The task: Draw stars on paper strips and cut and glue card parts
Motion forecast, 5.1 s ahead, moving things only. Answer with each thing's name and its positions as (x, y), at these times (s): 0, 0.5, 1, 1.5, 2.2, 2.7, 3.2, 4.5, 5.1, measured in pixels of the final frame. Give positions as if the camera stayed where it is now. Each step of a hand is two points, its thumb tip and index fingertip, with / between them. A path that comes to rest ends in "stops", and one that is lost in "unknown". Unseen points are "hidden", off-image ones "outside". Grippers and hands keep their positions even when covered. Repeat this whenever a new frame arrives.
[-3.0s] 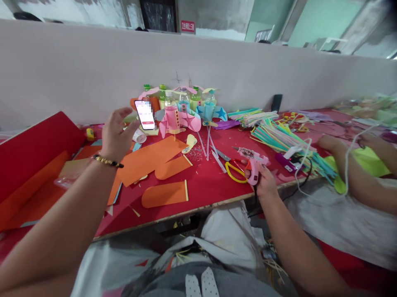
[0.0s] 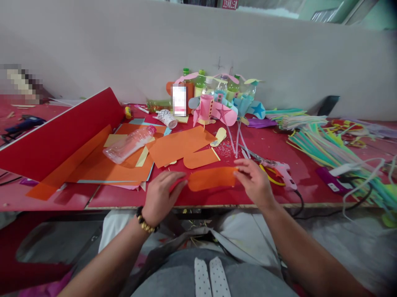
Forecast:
rounded orange card piece: (201, 158) (202, 157) (211, 165) (201, 170) stops
long orange card rectangle: (181, 146) (181, 146) (181, 146) (182, 145) (192, 130) (190, 133) stops
yellow paper piece with star: (220, 136) (220, 136) (220, 136) (220, 136) (220, 136) (220, 136) (220, 136) (211, 132) (194, 141)
yellow paper cutouts: hidden hidden hidden hidden (173, 151) (169, 157) (180, 130) hidden (187, 137)
left hand: (185, 182)/(187, 177) (197, 158)/(193, 154) (206, 173)/(203, 175) (177, 162)/(173, 145) (162, 124)/(171, 122) (173, 163)/(175, 154) (171, 129)/(173, 129) (214, 121)/(219, 117) (160, 159)/(168, 157)
right hand: (235, 172)/(233, 164) (227, 162)/(225, 156) (226, 164)/(221, 156) (218, 164)/(219, 155) (222, 167)/(218, 155) stops

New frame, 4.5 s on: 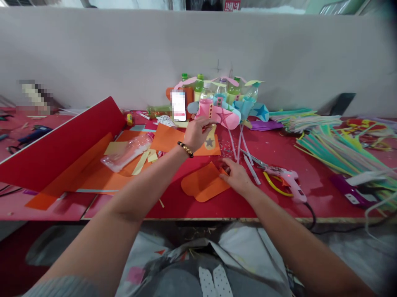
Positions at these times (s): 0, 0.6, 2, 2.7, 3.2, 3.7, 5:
rounded orange card piece: (213, 190) (213, 190) (213, 190) (213, 194) (222, 185) (222, 185) (212, 189)
rounded orange card piece: (199, 179) (199, 179) (199, 179) (197, 190) (204, 194) (211, 194) (194, 181)
yellow paper piece with star: (210, 139) (191, 147) stops
left hand: (212, 127)/(217, 123) (157, 167)/(166, 165) unknown
right hand: (222, 175)/(218, 161) (221, 175)/(217, 161) (221, 175)/(218, 161) (218, 177)/(216, 161) (221, 170)/(217, 165) (219, 171)/(215, 169) (222, 176)/(224, 174)

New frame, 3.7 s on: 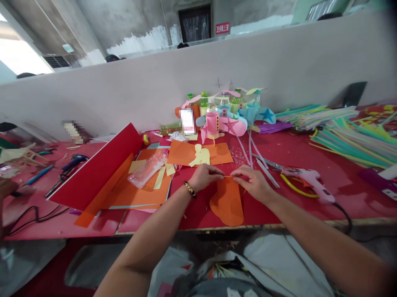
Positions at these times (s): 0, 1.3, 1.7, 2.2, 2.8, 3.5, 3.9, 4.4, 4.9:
rounded orange card piece: (216, 204) (230, 196) (236, 202) (234, 202) (232, 203) (235, 199) (235, 197) (233, 190) (232, 198)
rounded orange card piece: (230, 201) (211, 190) (205, 197) (206, 194) (206, 200) (207, 191) (206, 191) (203, 195) (194, 191)
left hand: (225, 178)/(225, 176) (207, 169)/(208, 169) (206, 176)/(208, 175) (216, 172)/(217, 168) (227, 179)/(230, 179) (218, 217)/(218, 198) (211, 205)/(213, 191) (204, 190)/(208, 179) (203, 206)/(206, 195)
right hand: (234, 177)/(231, 176) (238, 182)/(240, 181) (240, 181)/(238, 180) (236, 180)/(233, 179) (234, 180)/(230, 180) (240, 199)/(232, 190) (239, 198)/(231, 190) (228, 209)/(219, 200) (217, 209)/(216, 208)

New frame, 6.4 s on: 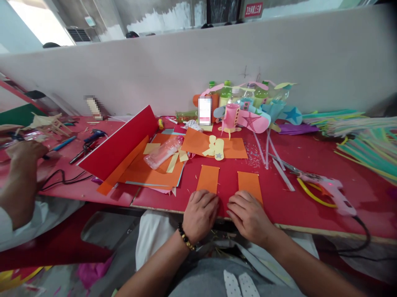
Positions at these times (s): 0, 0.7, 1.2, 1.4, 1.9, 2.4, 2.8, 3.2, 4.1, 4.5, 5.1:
white pen: (283, 175) (283, 175) (283, 175) (283, 175) (283, 175) (283, 175) (283, 175) (283, 175) (283, 175) (283, 184) (281, 182)
left hand: (217, 206)/(221, 199) (220, 205)/(222, 193) (220, 202)/(221, 193) (220, 203)/(222, 193) (219, 203)/(222, 193) (218, 203)/(221, 196) (216, 202)/(215, 204) (217, 211)/(212, 213) (211, 209)/(220, 204) (215, 213)/(223, 208) (247, 197)/(251, 181)
right hand: (230, 211)/(226, 210) (233, 227)/(236, 232) (229, 241)/(232, 243) (229, 240)/(227, 241) (234, 238)/(223, 237) (234, 239)/(224, 239) (235, 236)/(226, 237) (247, 217)/(243, 217) (287, 187)/(288, 183) (291, 197)/(289, 194) (280, 194)/(278, 194)

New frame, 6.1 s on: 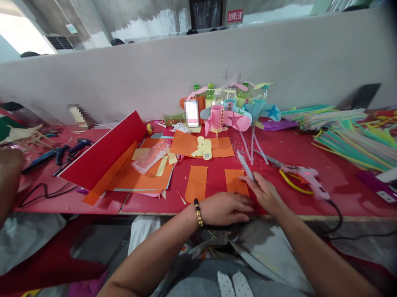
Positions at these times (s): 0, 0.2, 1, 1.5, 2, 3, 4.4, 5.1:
white pen: (246, 167) (247, 167) (246, 167) (246, 168) (246, 169) (246, 170) (250, 229) (277, 194)
left hand: (248, 217)/(254, 209) (249, 220)/(250, 199) (219, 182)/(222, 172) (229, 224)/(231, 199) (233, 259)/(244, 246) (188, 171)/(180, 153) (251, 229)/(253, 229) (240, 168)/(244, 161)
right hand: (248, 179)/(244, 180) (248, 179)/(244, 179) (248, 179)/(245, 181) (248, 179)/(244, 180) (248, 180)/(242, 178) (248, 182)/(243, 179) (247, 241)/(246, 222) (266, 197)/(263, 191)

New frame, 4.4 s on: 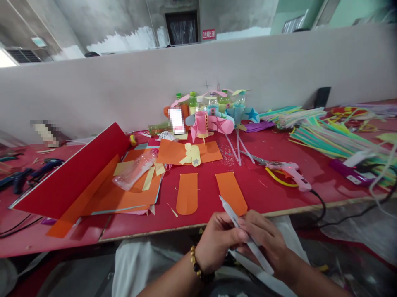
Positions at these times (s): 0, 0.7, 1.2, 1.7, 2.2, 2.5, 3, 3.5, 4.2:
white pen: (244, 233) (267, 192) (265, 192) (265, 193) (263, 192) (261, 193) (262, 194) (259, 194) (263, 193)
left hand: (246, 233)/(248, 232) (229, 170)/(232, 163) (228, 163)/(230, 156) (227, 160)/(226, 162) (228, 159)/(226, 161) (198, 139)/(199, 131) (196, 136)/(197, 134) (229, 161)/(231, 160) (228, 159)/(232, 159)
right hand: (245, 247)/(241, 225) (257, 196)/(254, 191) (255, 198)/(251, 191) (256, 198)/(252, 191) (254, 198)/(249, 192) stops

